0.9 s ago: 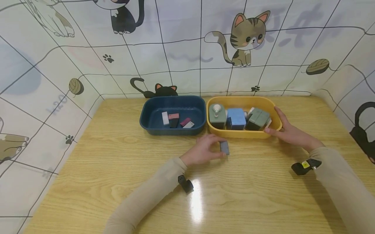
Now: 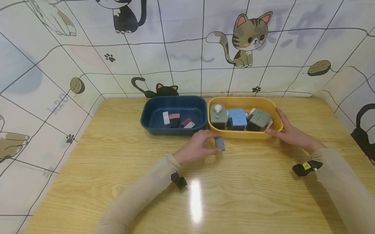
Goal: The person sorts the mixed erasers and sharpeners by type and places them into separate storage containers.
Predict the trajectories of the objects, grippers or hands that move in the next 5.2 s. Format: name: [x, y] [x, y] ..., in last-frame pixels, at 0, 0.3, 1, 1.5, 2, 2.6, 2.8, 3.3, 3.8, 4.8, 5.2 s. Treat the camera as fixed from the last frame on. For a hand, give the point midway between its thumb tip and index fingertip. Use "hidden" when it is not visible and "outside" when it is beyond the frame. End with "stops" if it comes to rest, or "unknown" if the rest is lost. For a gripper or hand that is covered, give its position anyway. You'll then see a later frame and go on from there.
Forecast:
gray eraser: [220, 144] [215, 141] [210, 137] [203, 129] [197, 122] [189, 117] [186, 116] [182, 110] [178, 108] [175, 102] [181, 99]
left hand: [223, 144] [219, 142] [214, 138] [206, 130] [201, 123] [193, 118] [190, 116] [185, 110] [182, 108] [178, 102] [183, 98]

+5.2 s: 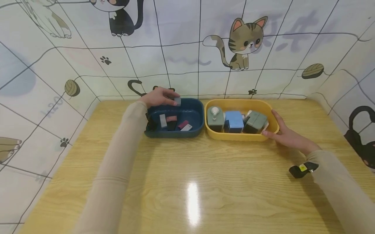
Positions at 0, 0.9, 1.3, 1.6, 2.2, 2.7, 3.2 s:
gray eraser: [178, 101] [183, 115] stops
left hand: [180, 100] [184, 105] [181, 105] [179, 105] [180, 108] [180, 114] [169, 120]

